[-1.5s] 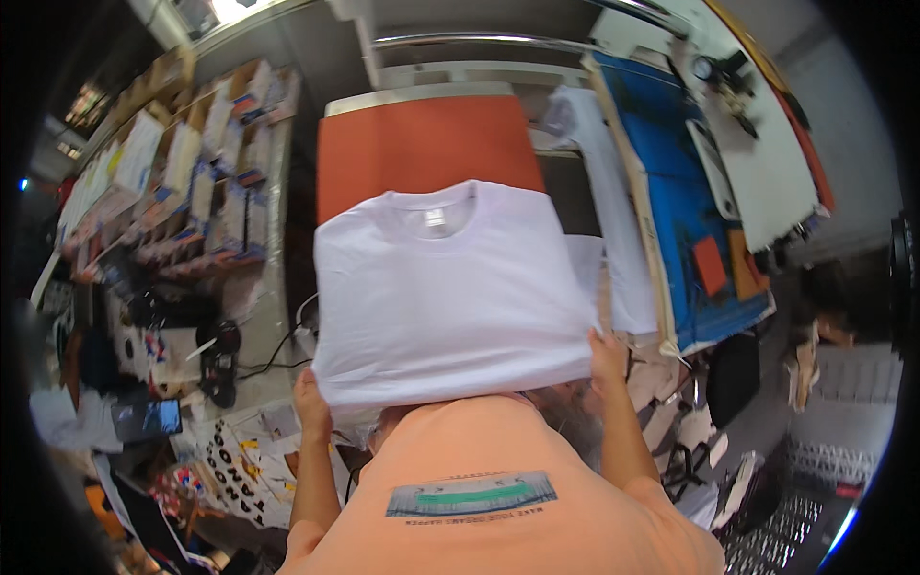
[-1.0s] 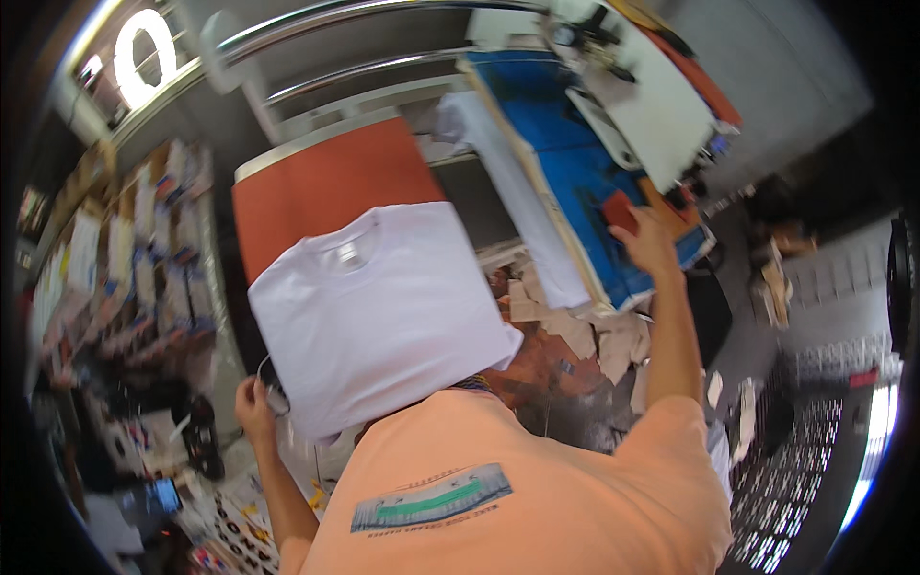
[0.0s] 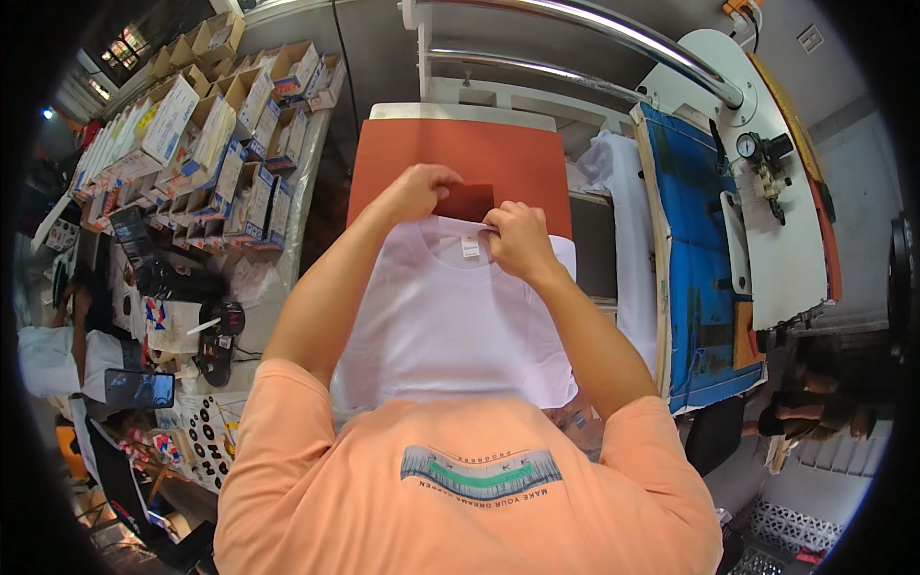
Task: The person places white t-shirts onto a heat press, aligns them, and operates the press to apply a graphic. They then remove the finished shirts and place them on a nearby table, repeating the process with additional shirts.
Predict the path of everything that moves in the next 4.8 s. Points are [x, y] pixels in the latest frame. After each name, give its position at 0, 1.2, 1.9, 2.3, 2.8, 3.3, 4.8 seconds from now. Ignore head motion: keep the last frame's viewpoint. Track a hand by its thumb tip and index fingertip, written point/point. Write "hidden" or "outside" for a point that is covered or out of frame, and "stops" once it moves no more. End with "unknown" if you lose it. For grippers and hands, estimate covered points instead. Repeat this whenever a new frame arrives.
plain white t-shirt: [457, 316] [458, 314] [430, 305] stops
long cardboard compartment tray: [137, 137] [137, 137] [137, 137] [137, 137] [137, 137] [137, 137] [120, 106]
left hand: [440, 188]/[454, 175] [445, 227]/[442, 211] [189, 172]/[186, 164] [129, 166]/[121, 148] [145, 152]/[136, 142] [108, 161]/[107, 164] [242, 279]/[243, 276]
right hand: [488, 236]/[489, 230] [496, 228]/[492, 223] [449, 264]/[462, 242] [465, 263]/[476, 242] [459, 260]/[470, 233] [470, 263]/[480, 240] [166, 83]/[159, 72]

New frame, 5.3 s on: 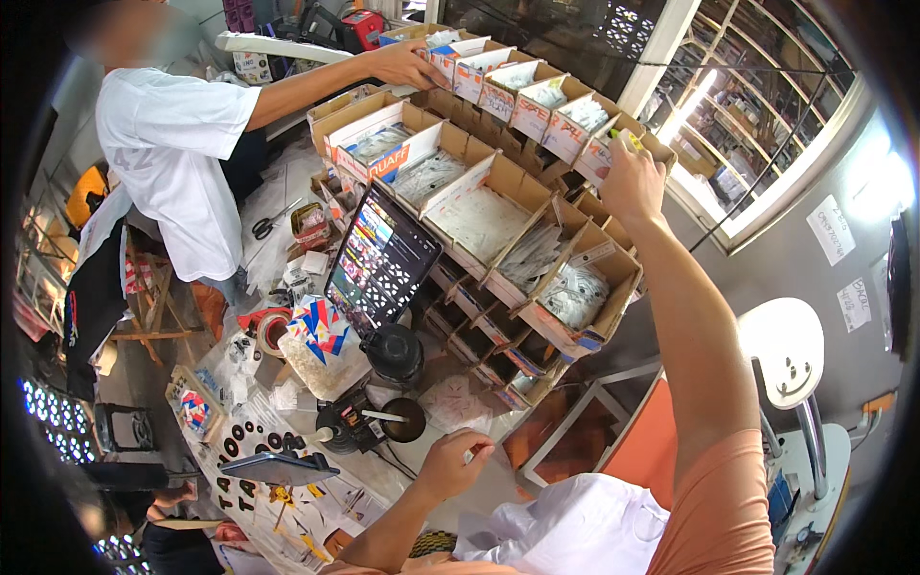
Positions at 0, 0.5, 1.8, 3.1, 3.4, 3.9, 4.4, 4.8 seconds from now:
left hand: [491, 450]/[489, 445] [478, 166]/[468, 169] [455, 229]/[461, 207] [482, 187]/[463, 186] [479, 184]/[460, 197] [470, 188]/[469, 183] [496, 218]/[499, 201] [476, 211]/[478, 197]
right hand: [604, 171]/[610, 157] [647, 302]/[658, 265] [613, 567]/[620, 561] [612, 562]/[618, 557] [612, 559]/[617, 554] [611, 559]/[617, 554] [608, 559]/[613, 555] [599, 556]/[606, 549]

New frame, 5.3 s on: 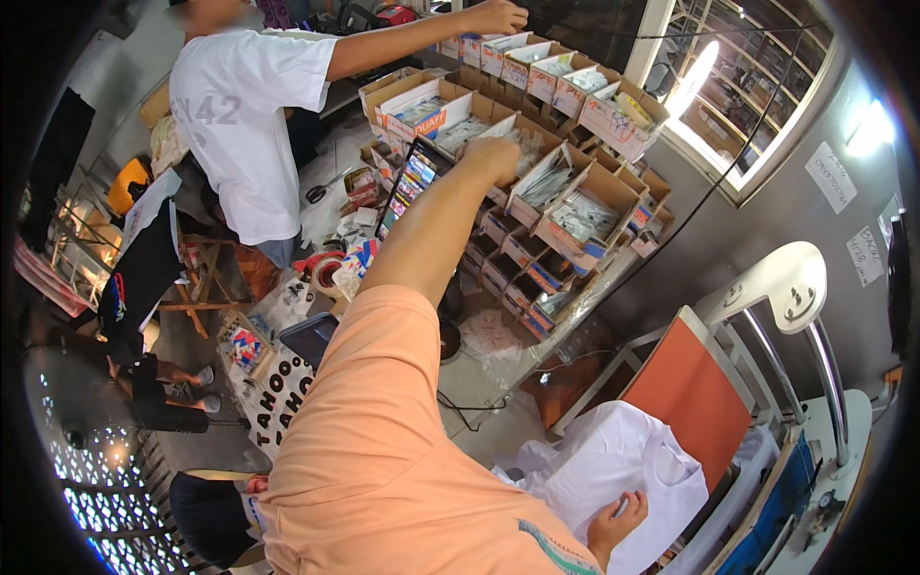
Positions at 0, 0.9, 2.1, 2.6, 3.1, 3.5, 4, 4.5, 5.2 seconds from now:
left hand: [500, 168]/[507, 164] [489, 140]/[487, 134] [513, 153]/[510, 146] [485, 135]/[486, 143] [491, 137]/[496, 136] [496, 128]/[497, 127] [492, 114]/[492, 100] [496, 157]/[497, 149] [511, 150]/[509, 140]

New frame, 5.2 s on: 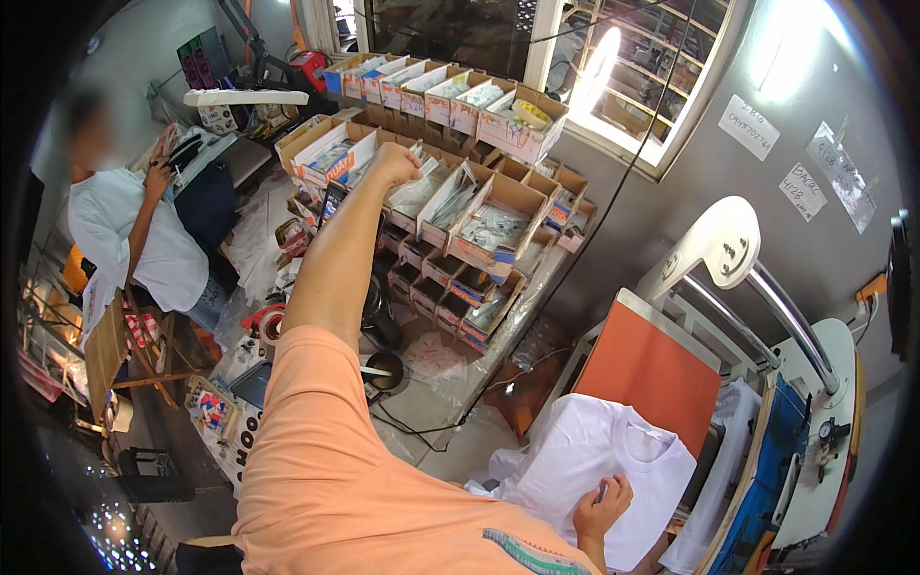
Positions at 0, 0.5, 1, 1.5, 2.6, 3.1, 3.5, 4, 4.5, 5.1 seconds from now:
small clear neck label transfer: hidden hidden hidden hidden [422, 156] [470, 272] [513, 381] [555, 491] [609, 500] [618, 493]
left hand: [419, 178]/[416, 168] [408, 167]/[406, 165] [413, 197]/[410, 188] [413, 182]/[406, 177] [421, 153]/[421, 159] [400, 419]/[398, 418] [435, 435]/[454, 430] [524, 448]/[579, 443] [601, 470]/[605, 465] [607, 490]/[597, 490]
right hand: [597, 494]/[607, 482] [597, 493]/[606, 482] [598, 492]/[607, 482] [596, 493]/[606, 483] [597, 487]/[606, 477] [608, 507]/[612, 499] [582, 520]/[582, 517] [576, 510]/[578, 505] [603, 501]/[611, 501] [629, 493]/[623, 492]

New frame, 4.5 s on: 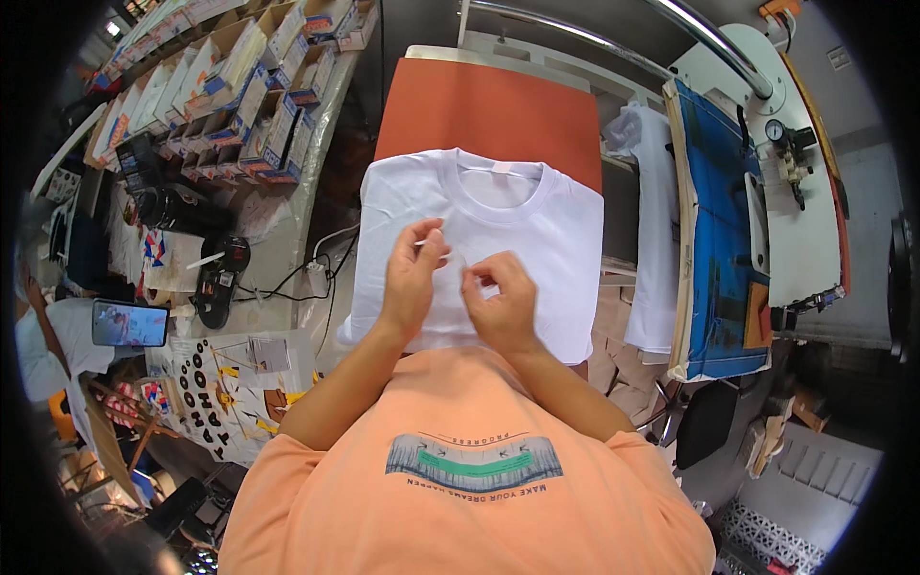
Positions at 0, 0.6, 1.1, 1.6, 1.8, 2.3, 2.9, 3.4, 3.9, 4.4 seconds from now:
small clear neck label transfer: [464, 270] [486, 260] [497, 185] [500, 185] [498, 184] [498, 183] [502, 186] [502, 186] [502, 186] hidden
heat press head with blue platen: [747, 227] [747, 227] [747, 227] [747, 227] [747, 227] [747, 227] [747, 227] [732, 217] [644, 200] [591, 268]
left hand: [428, 233]/[445, 228] [468, 260]/[460, 265] [467, 211]/[471, 196] [474, 212]/[479, 190] [474, 212]/[479, 190] [475, 211]/[478, 189] [432, 161]/[435, 148] [351, 356]/[353, 353] [399, 425]/[400, 424] [388, 427]/[386, 424]
right hand: [464, 274]/[474, 272] [504, 256]/[503, 258] [513, 207]/[525, 190] [504, 222]/[516, 194] [504, 222]/[516, 195] [504, 222]/[515, 193] [656, 202]/[664, 197] [778, 278]/[775, 284] [710, 270]/[772, 271] [559, 270]/[670, 213]

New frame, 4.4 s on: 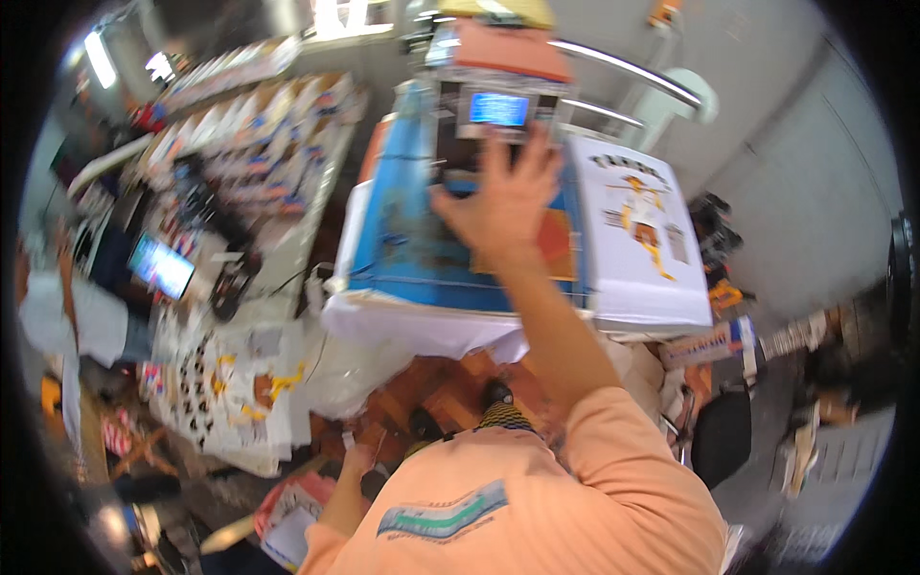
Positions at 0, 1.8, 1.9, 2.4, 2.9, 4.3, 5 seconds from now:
heat press head with blue platen: [467, 187] hidden hidden [453, 222] [453, 222] [415, 184] [415, 183]
white t-shirt with TAHOOO graphic: [641, 230] hidden outside outside outside hidden hidden

